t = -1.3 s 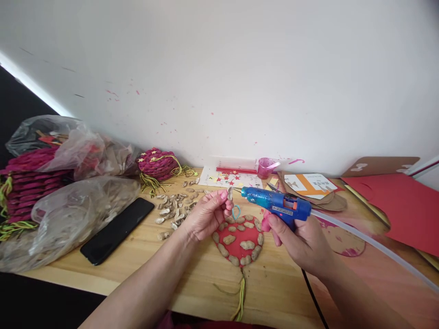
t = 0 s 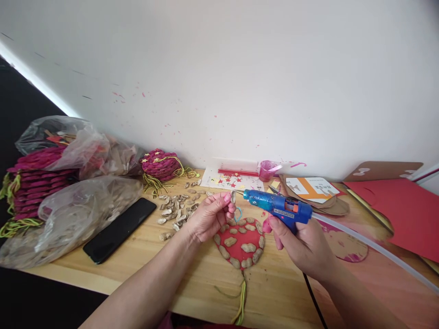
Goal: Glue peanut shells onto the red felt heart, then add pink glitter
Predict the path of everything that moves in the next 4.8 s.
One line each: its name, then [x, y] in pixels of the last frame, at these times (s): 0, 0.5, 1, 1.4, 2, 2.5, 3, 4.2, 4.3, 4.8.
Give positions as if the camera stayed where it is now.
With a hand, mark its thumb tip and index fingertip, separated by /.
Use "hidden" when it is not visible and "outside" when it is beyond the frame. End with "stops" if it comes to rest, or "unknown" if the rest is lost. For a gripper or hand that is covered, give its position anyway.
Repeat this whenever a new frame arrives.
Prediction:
blue hot glue gun: [279, 206] [279, 206] [279, 205] [279, 205] [279, 205] [275, 211] [275, 211] [280, 194] [276, 191] [265, 197]
small peanut shell: [233, 196] [233, 196] [233, 196] [233, 196] [234, 197] [227, 190] [228, 191] [234, 198] [245, 211] [253, 232]
left hand: [231, 196]/[228, 205] [231, 196]/[228, 205] [231, 195]/[228, 204] [231, 196]/[228, 204] [231, 196]/[228, 205] [227, 193]/[222, 197] [227, 193]/[224, 197] [236, 201]/[232, 203] [246, 214]/[242, 213] [249, 231]/[252, 234]
right hand: [270, 216]/[270, 230] [270, 217]/[270, 231] [271, 216]/[272, 230] [272, 217]/[274, 232] [271, 215]/[273, 228] [267, 222]/[272, 236] [268, 222]/[274, 238] [272, 203]/[273, 215] [269, 200]/[270, 208] [260, 202]/[258, 208]

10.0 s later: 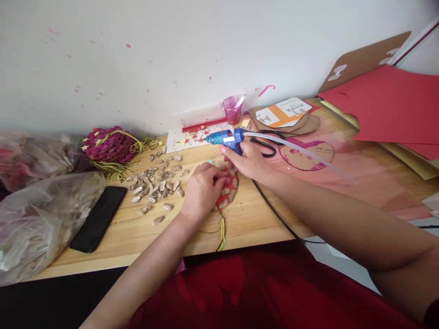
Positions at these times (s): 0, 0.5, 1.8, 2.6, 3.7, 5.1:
left hand: [223, 177]/[223, 181] [223, 178]/[223, 179] [207, 205]/[202, 185] [199, 181]/[205, 181] [207, 174]/[207, 179] [196, 165]/[195, 175]

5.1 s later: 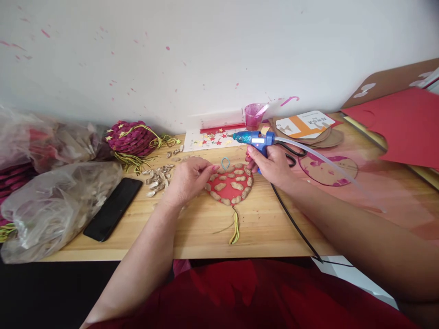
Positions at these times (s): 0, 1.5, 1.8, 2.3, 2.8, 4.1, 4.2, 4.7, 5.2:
left hand: [216, 167]/[213, 177] [216, 168]/[207, 181] [218, 170]/[221, 176] [218, 168]/[220, 175] [225, 173]/[230, 178] [234, 179]/[235, 179] [230, 173]/[228, 177] [231, 176]/[236, 177] [229, 172]/[225, 183]

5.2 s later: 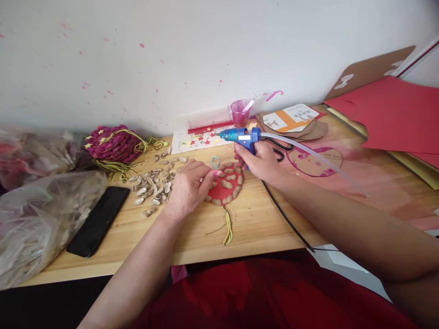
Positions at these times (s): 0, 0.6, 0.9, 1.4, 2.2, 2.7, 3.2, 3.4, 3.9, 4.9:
blue hot glue gun: [242, 136] [242, 137] [242, 137] [241, 137] [248, 133] [245, 150] stops
plump peanut shell: [227, 185] [227, 185] [227, 185] [228, 185] [209, 160] [192, 153] stops
left hand: [218, 172]/[215, 183] [221, 177]/[225, 179] [223, 181]/[231, 181] [227, 185]/[231, 185] [205, 160]/[206, 161] [190, 154]/[192, 159] stops
right hand: [232, 144]/[236, 150] [232, 144]/[236, 150] [233, 144]/[236, 152] [233, 145]/[236, 153] [236, 148]/[236, 155] [233, 165]/[238, 175] [233, 167]/[239, 178] [233, 168]/[239, 177] [232, 167]/[239, 178] [233, 164]/[240, 176]

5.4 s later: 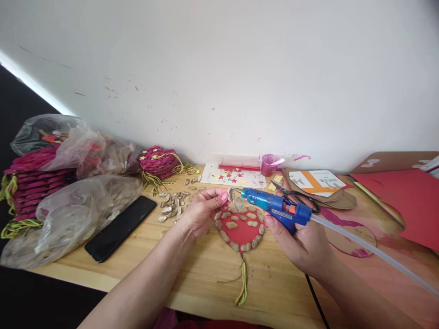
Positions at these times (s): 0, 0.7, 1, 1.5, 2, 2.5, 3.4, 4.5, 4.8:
blue hot glue gun: [278, 207] [278, 207] [273, 212] [271, 213] [271, 213] [272, 213] [273, 211] [267, 192] [268, 191]
plump peanut shell: [231, 195] [228, 192] [224, 188] [224, 188] [225, 188] [224, 188] [225, 189] [255, 226] [252, 231]
left hand: [231, 196]/[228, 197] [226, 193]/[223, 195] [223, 191]/[219, 193] [223, 191]/[219, 193] [223, 192]/[219, 193] [223, 192]/[219, 194] [224, 192]/[219, 195] [249, 230]/[255, 224] [249, 235]/[256, 232]
right hand: [268, 216]/[273, 230] [265, 218]/[267, 226] [264, 222]/[269, 232] [263, 223]/[271, 234] [264, 222]/[272, 233] [264, 221]/[270, 232] [265, 220]/[268, 228] [260, 201]/[261, 200] [259, 200]/[261, 203]

